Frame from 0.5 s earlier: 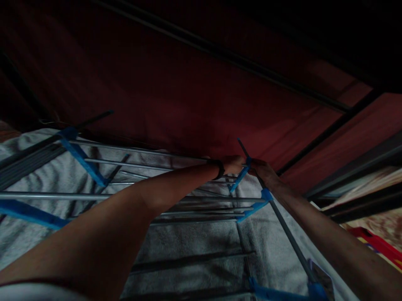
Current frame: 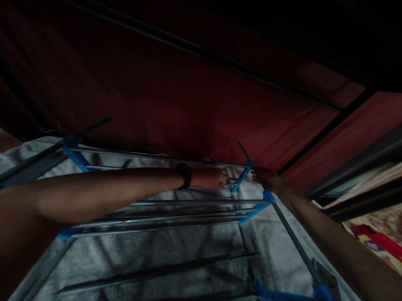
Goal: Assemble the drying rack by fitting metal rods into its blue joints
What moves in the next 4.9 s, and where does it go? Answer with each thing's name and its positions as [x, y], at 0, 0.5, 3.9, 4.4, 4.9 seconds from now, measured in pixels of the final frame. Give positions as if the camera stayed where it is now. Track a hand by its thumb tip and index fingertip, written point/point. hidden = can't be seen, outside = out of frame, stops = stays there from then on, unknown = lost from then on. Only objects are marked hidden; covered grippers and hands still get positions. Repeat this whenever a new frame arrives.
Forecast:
right hand: [255, 170]/[253, 170] [238, 184]/[241, 184] unknown

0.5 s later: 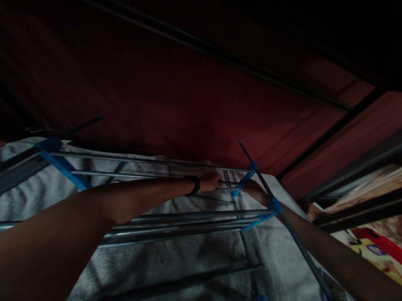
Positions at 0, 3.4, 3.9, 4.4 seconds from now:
metal drying rack with blue joints: [176, 222] [172, 222] [173, 221] [166, 220]

